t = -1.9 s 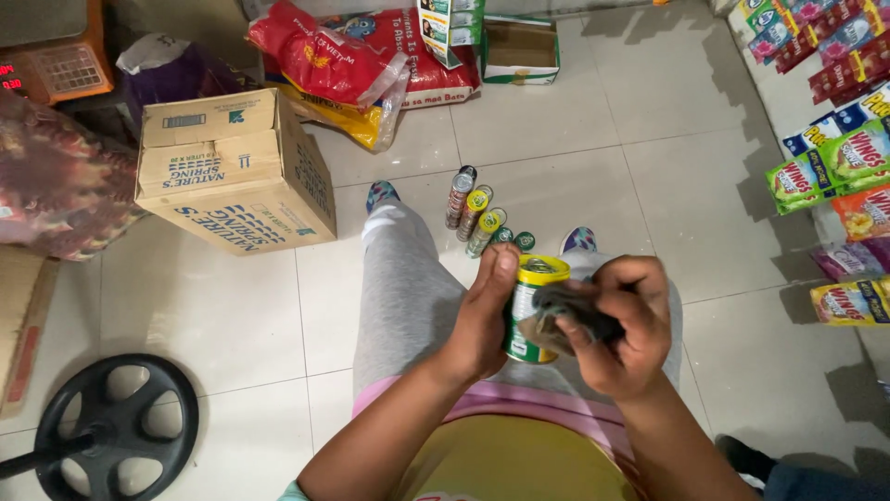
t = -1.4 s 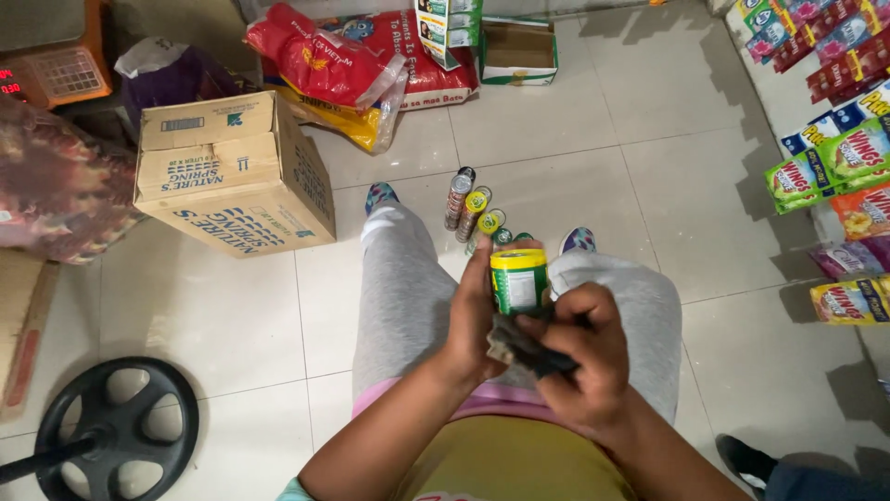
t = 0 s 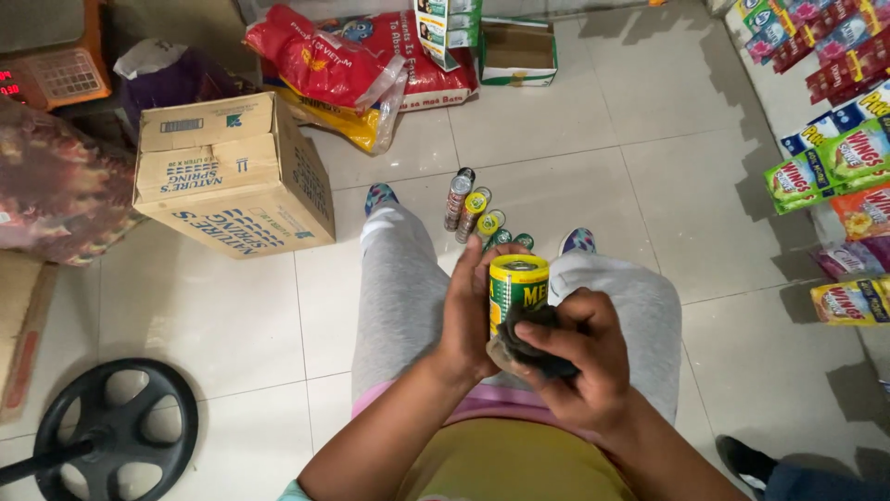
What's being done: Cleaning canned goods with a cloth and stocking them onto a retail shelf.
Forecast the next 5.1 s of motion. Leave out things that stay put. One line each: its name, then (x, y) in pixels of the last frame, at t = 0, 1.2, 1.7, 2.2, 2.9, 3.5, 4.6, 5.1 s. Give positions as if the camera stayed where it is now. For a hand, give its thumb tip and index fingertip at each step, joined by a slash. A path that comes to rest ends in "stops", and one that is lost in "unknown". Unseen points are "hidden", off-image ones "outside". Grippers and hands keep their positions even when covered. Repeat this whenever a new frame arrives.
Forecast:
green Mega sardines can with yellow lid: (517, 295) (524, 300) (541, 295) (534, 300) (544, 305) hidden (545, 330) (543, 387)
dark grey-blue cleaning cloth: (531, 342) (638, 311) (575, 336) (588, 320) (622, 294) (551, 296) (581, 324) (592, 397)
left hand: (469, 238)/(523, 251) (548, 323)/(527, 255) (545, 308)/(540, 271) (553, 298)/(540, 261) (563, 327)/(549, 273) (537, 295)/(535, 257) (559, 363)/(552, 311) (549, 447)/(567, 408)
right hand: (518, 360)/(528, 328) (602, 313)/(628, 266) (534, 314)/(546, 292) (547, 301)/(558, 286) (585, 284)/(607, 265) (517, 304)/(544, 254) (550, 321)/(569, 283) (563, 408)/(564, 347)

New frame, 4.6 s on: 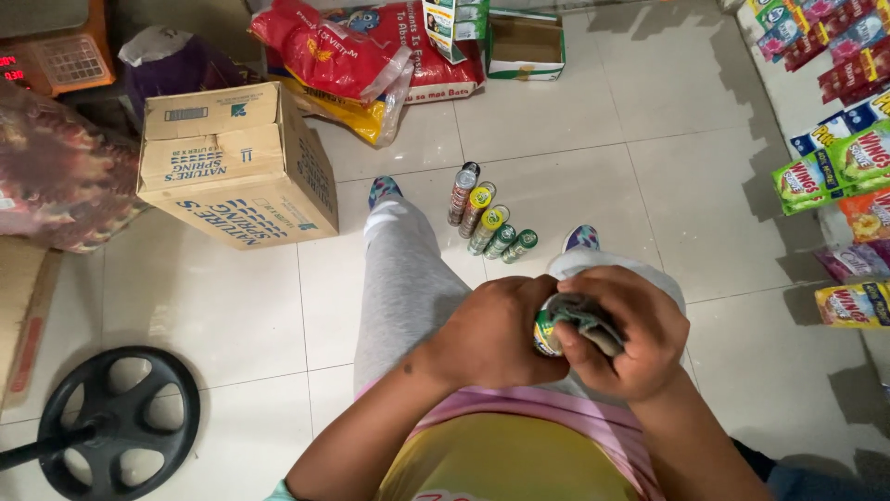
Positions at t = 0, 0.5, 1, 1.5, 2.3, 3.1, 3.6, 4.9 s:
green Mega sardines can with yellow lid: (549, 328) (547, 386) (578, 310) (561, 367) (542, 398) (555, 311) (549, 164) outside
dark grey-blue cleaning cloth: (587, 323) (597, 396) (629, 302) (611, 357) (592, 384) (597, 303) (659, 164) outside
left hand: (563, 362)/(557, 309) (552, 445)/(571, 407) (587, 324)/(584, 269) (573, 411)/(586, 338) (525, 429)/(565, 434) (574, 347)/(587, 290) (561, 199)/(561, 149) outside
right hand: (556, 319)/(575, 282) (568, 406)/(570, 345) (594, 291)/(621, 270) (581, 350)/(602, 305) (586, 414)/(569, 345) (566, 313)/(589, 274) (642, 162)/(645, 148) outside

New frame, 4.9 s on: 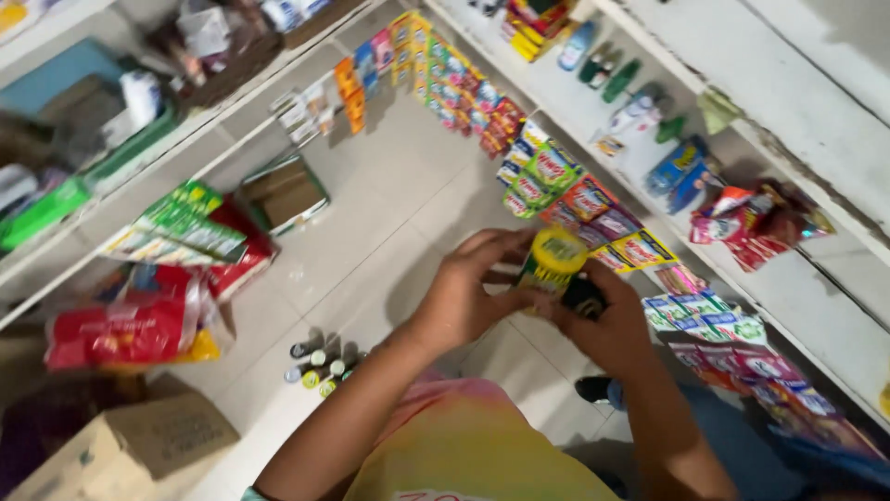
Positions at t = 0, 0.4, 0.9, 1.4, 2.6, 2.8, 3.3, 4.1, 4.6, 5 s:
green Mega sardines can with yellow lid: (551, 267) (545, 98) outside outside outside outside outside outside outside outside
dark grey-blue cleaning cloth: (584, 295) (580, 144) outside outside outside outside outside outside outside outside
left hand: (538, 299)/(535, 231) (522, 130)/(526, 78) outside outside outside outside outside outside outside outside
right hand: (544, 314)/(558, 269) (541, 156)/(559, 114) outside outside outside outside outside outside outside outside

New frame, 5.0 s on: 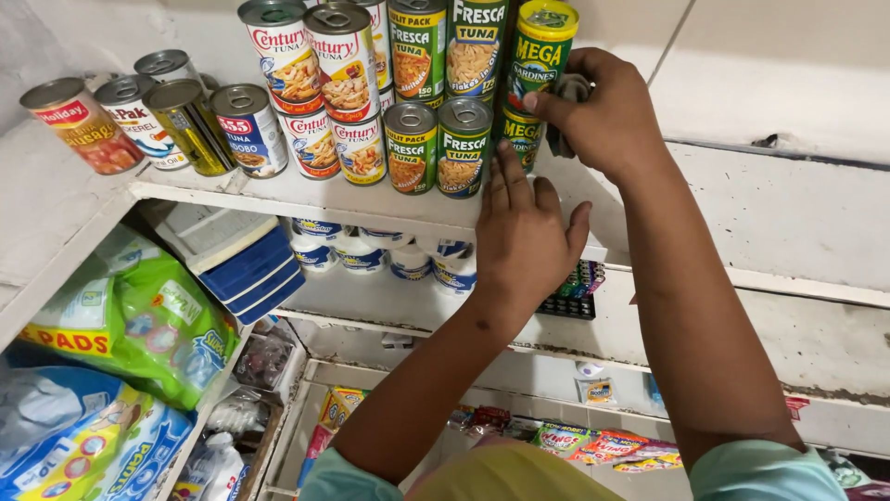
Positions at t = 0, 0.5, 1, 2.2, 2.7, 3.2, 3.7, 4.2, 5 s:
green Mega sardines can with yellow lid: (538, 56) (536, 57) (535, 61) (581, 46) (579, 48) (576, 52) (576, 52) (577, 54) (576, 60)
dark grey-blue cleaning cloth: (567, 111) (557, 123) (552, 129) (599, 101) (596, 105) (590, 116) (644, 73) (623, 81) (614, 97)
green Mega sardines can with yellow lid: (520, 138) (520, 138) (520, 142) (559, 116) stops
left hand: (585, 206)/(532, 183) (583, 206)/(536, 197) (582, 206)/(537, 192) (612, 202)/(578, 171) (612, 201)/(581, 161) (609, 198)/(574, 148) (611, 193)/(576, 164) (616, 201)/(577, 164) (616, 201)/(578, 165)
right hand: (528, 102)/(547, 74) (512, 111)/(541, 105) (514, 129)/(539, 125) (559, 111)/(583, 101) (564, 116)/(581, 103) (564, 143)/(581, 116) (608, 69)/(625, 59) (584, 74)/(596, 50) (576, 110)/(585, 76)

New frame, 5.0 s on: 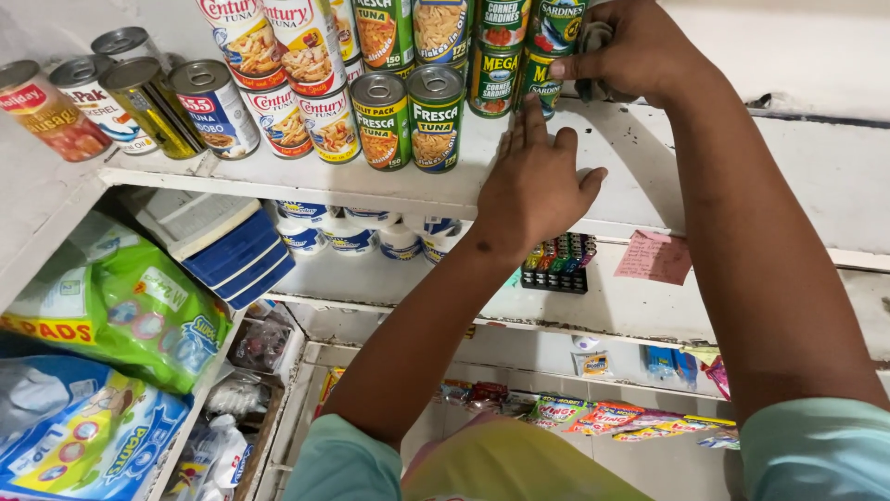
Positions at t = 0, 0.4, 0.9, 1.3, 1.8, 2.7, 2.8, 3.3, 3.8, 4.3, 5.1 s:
green Mega sardines can with yellow lid: (556, 22) (554, 21) (554, 21) (554, 21) (559, 21) (555, 24) (556, 25) (545, 62) (545, 62) hidden hidden
dark grey-blue cleaning cloth: (597, 61) (591, 76) (576, 89) (583, 85) (600, 59) (586, 74) (586, 76) (621, 80) (467, 338) outside outside
left hand: (599, 171)/(561, 135) (595, 168)/(558, 132) (598, 172)/(559, 125) (595, 169)/(558, 133) (600, 171)/(558, 130) (595, 169)/(558, 139) (596, 171)/(557, 135) (595, 153)/(573, 127) (458, 364)/(435, 329) outside outside
right hand: (557, 76)/(567, 40) (558, 104)/(564, 72) (545, 108)/(558, 73) (561, 114)/(569, 71) (558, 62)/(570, 29) (553, 85)/(571, 53) (551, 85)/(573, 53) (579, 90)/(593, 56) (454, 299)/(431, 310) outside outside

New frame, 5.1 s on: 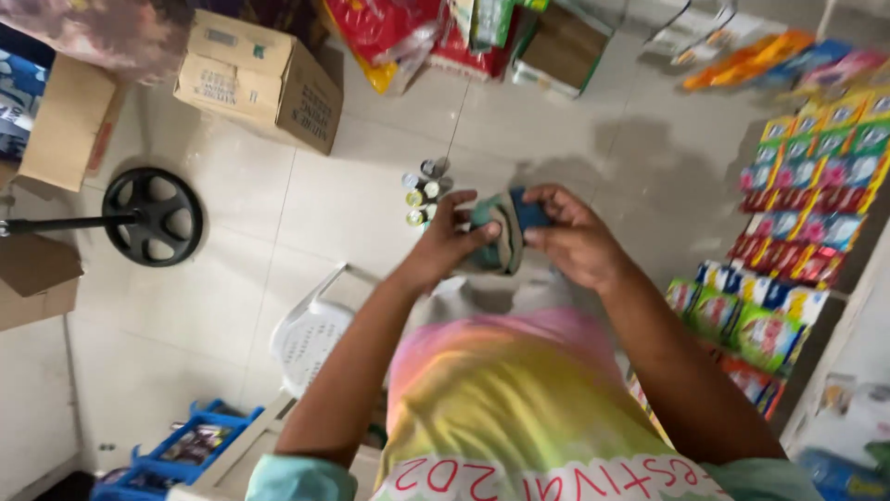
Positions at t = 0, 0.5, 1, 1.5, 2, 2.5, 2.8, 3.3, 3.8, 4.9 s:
dark grey-blue cleaning cloth: (505, 228) (461, 186) (424, 119) (407, 183) (420, 214) (446, 233) (435, 247) (420, 254) (437, 254) (330, 301)
green Mega sardines can with yellow lid: (416, 218) (416, 218) (416, 218) (416, 218) (416, 218) (416, 218) (416, 218) (416, 218) (424, 219) (331, 285)
left hand: (493, 227)/(477, 196) (428, 215)/(437, 162) (406, 142)/(416, 136) (391, 164)/(401, 158) (401, 204)/(413, 203) (391, 208)/(394, 205) (375, 226)/(379, 219) (382, 231)/(394, 215) (421, 226)/(436, 227) (312, 262)/(340, 266)
right hand: (534, 234)/(531, 202) (494, 175)/(488, 146) (450, 126)/(445, 115) (443, 194)/(453, 163) (428, 216)/(434, 205) (450, 231)/(460, 227) (440, 241)/(446, 237) (423, 252)/(432, 247) (434, 252)/(444, 249) (323, 300)/(335, 291)

